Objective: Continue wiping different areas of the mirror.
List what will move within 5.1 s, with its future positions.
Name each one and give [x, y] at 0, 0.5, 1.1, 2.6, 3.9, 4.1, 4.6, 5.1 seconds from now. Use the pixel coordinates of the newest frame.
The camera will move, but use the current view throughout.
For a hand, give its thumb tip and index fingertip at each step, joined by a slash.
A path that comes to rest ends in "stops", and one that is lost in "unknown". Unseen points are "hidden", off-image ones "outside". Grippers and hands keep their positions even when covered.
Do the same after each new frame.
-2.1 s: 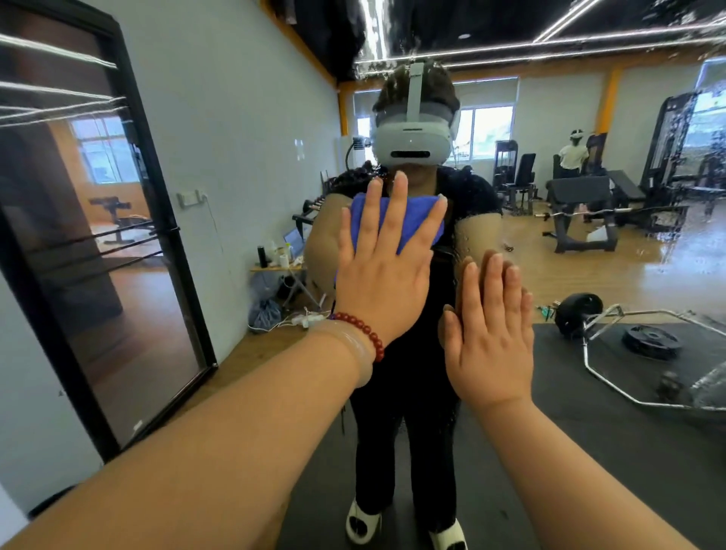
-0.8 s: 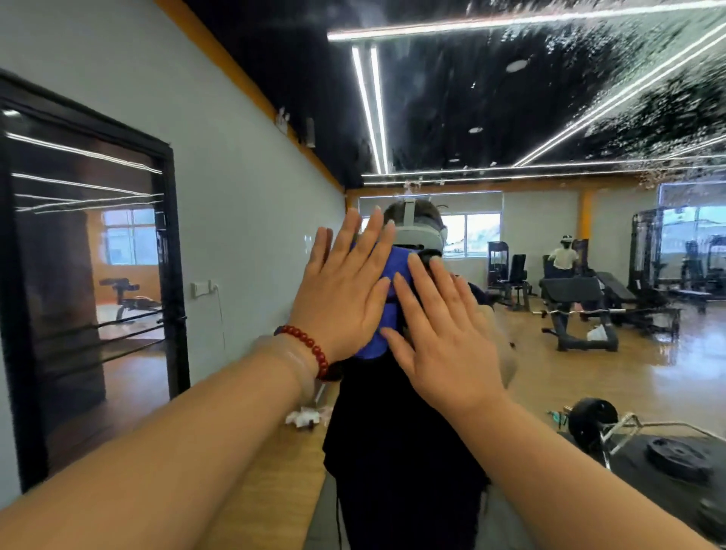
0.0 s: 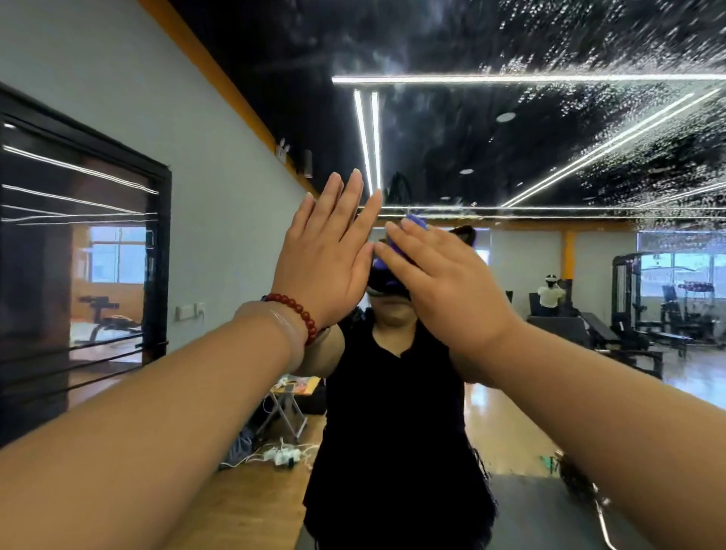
blue cleaning cloth: [411, 244] [451, 176] [432, 148] [421, 110] [397, 56] [416, 44] [390, 37] [400, 20]
left hand: [367, 237]/[370, 187] [354, 164]/[355, 115] [354, 171]/[354, 116] [355, 117]/[347, 63] [353, 115]/[343, 54] [346, 108]/[340, 49] [349, 72]/[337, 10] [351, 70]/[337, 10]
right hand: [404, 264]/[388, 238] [442, 204]/[426, 162] [434, 156]/[413, 129] [417, 148]/[388, 117] [384, 57]/[360, 14] [408, 37]/outside [379, 42]/[356, 4] [389, 29]/outside

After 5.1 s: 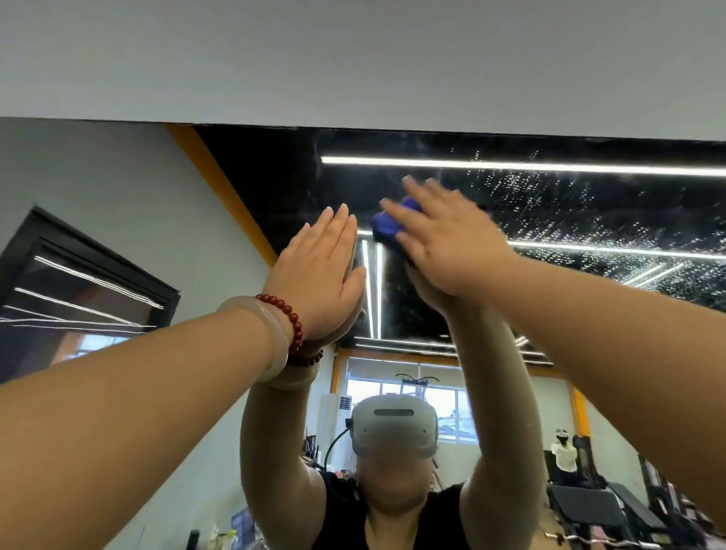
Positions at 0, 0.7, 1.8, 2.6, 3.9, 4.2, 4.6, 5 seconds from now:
blue cleaning cloth: [408, 221] [438, 197] [437, 152] [405, 159] [408, 277] [440, 285] [405, 327] [389, 388]
left hand: [361, 258]/[353, 210] [397, 213]/[382, 169] [382, 203]/[370, 158] [383, 204]/[370, 159] [347, 340]/[336, 273] [346, 352]/[334, 283] [340, 352]/[331, 286] [329, 423]/[313, 348]
right hand: [398, 228]/[386, 193] [417, 207]/[407, 172] [420, 158]/[414, 130] [381, 166]/[375, 138] [369, 293]/[377, 244] [394, 297]/[409, 249] [365, 353]/[375, 299] [340, 425]/[343, 366]

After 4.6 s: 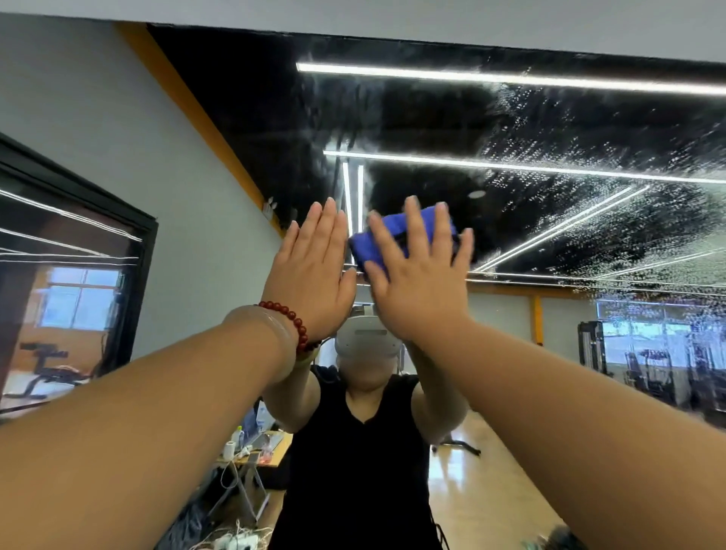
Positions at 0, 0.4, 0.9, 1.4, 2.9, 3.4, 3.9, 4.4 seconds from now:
blue cleaning cloth: [403, 237] [390, 286] [420, 318] [405, 381] [397, 478] outside outside outside
left hand: [349, 258]/[339, 202] [343, 312]/[328, 254] [327, 362]/[317, 299] [315, 415]/[305, 345] [325, 524]/[314, 452] outside outside outside
right hand: [370, 259]/[376, 214] [352, 314]/[351, 271] [384, 340]/[390, 294] [367, 410]/[372, 357] [357, 514]/[366, 452] outside outside outside

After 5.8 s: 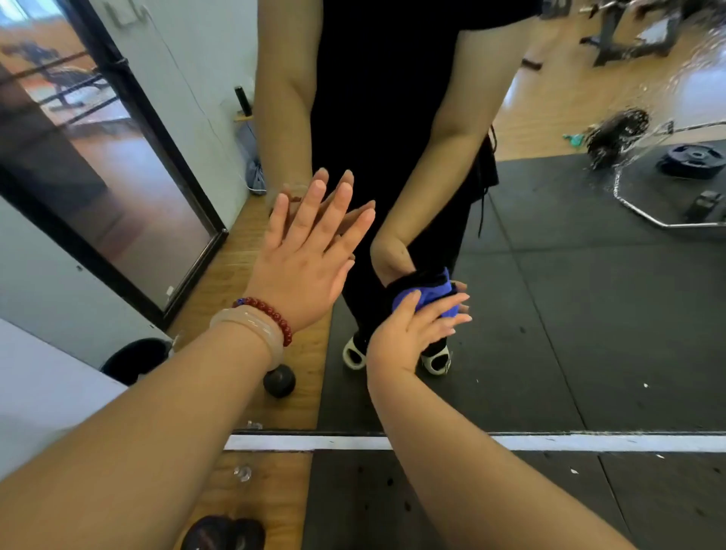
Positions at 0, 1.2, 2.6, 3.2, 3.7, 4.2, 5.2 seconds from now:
blue cleaning cloth: [429, 299] [459, 289] [670, 33] [653, 144] outside outside outside
left hand: [352, 256]/[370, 201] [318, 276]/[342, 233] [500, 109]/outside [521, 121]/outside [585, 113]/outside [664, 22]/outside [655, 24]/outside
right hand: [422, 294]/[460, 290] [442, 282]/[486, 285] [572, 72]/outside [583, 156]/[648, 94] [706, 81]/outside outside outside

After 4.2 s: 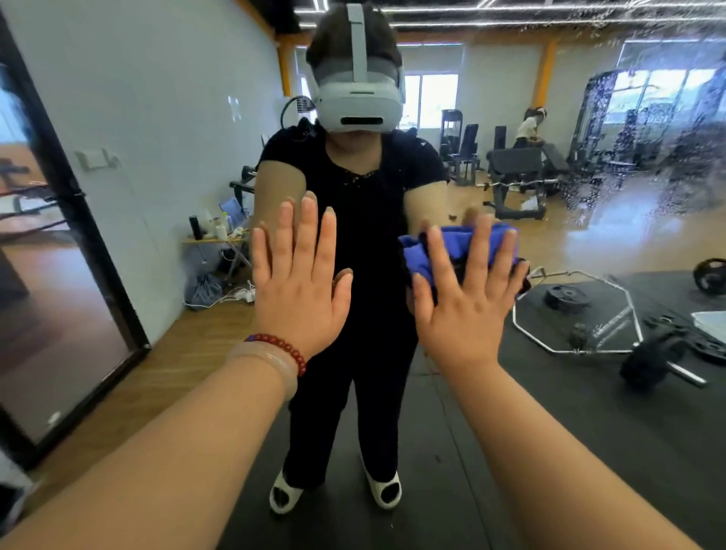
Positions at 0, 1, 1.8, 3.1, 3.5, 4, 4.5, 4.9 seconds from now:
blue cleaning cloth: [459, 252] [399, 256] [386, 225] [395, 143] [391, 124] [408, 134] [361, 76] [322, 38]
left hand: [346, 266]/[322, 206] [342, 266]/[319, 206] [343, 267]/[326, 205] [313, 186]/[290, 112] [318, 189]/[286, 115] [384, 167]/[387, 85] [370, 110]/[378, 21] [372, 74]/outside
right hand: [424, 263]/[439, 221] [381, 274]/[365, 244] [375, 243]/[354, 219] [358, 168]/[361, 109] [349, 144]/[348, 81] [404, 136]/[445, 66] outside [450, 0]/outside

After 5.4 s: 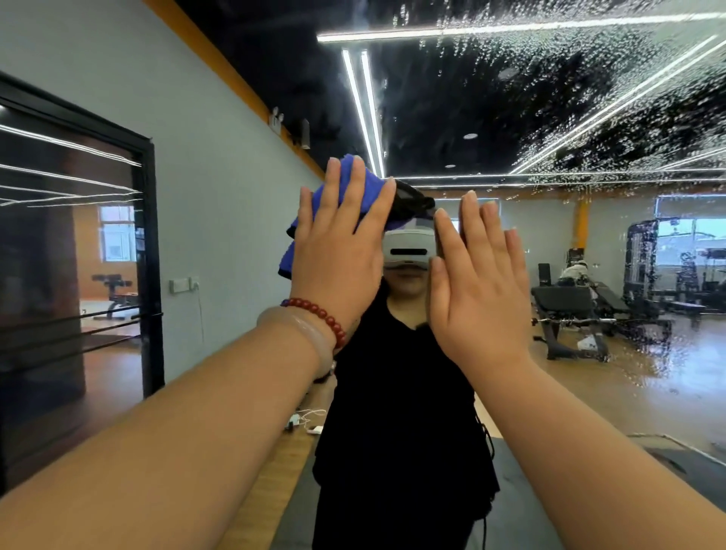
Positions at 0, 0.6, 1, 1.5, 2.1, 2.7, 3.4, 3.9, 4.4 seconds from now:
blue cleaning cloth: [340, 210] [344, 230] [361, 236] [325, 201] [363, 231] [333, 191] [344, 131] [347, 112] [359, 122]
left hand: [373, 228]/[381, 174] [405, 262]/[414, 226] [412, 259]/[418, 224] [376, 219]/[378, 161] [421, 252]/[422, 216] [382, 207]/[384, 176] [384, 139]/[384, 81] [382, 116]/[387, 63] [397, 148]/[406, 111]
right hand: [442, 255]/[451, 204] [439, 255]/[450, 204] [441, 258]/[450, 207] [438, 258]/[451, 205] [443, 260]/[452, 205] [440, 259]/[451, 206] [428, 146]/[438, 93] stops

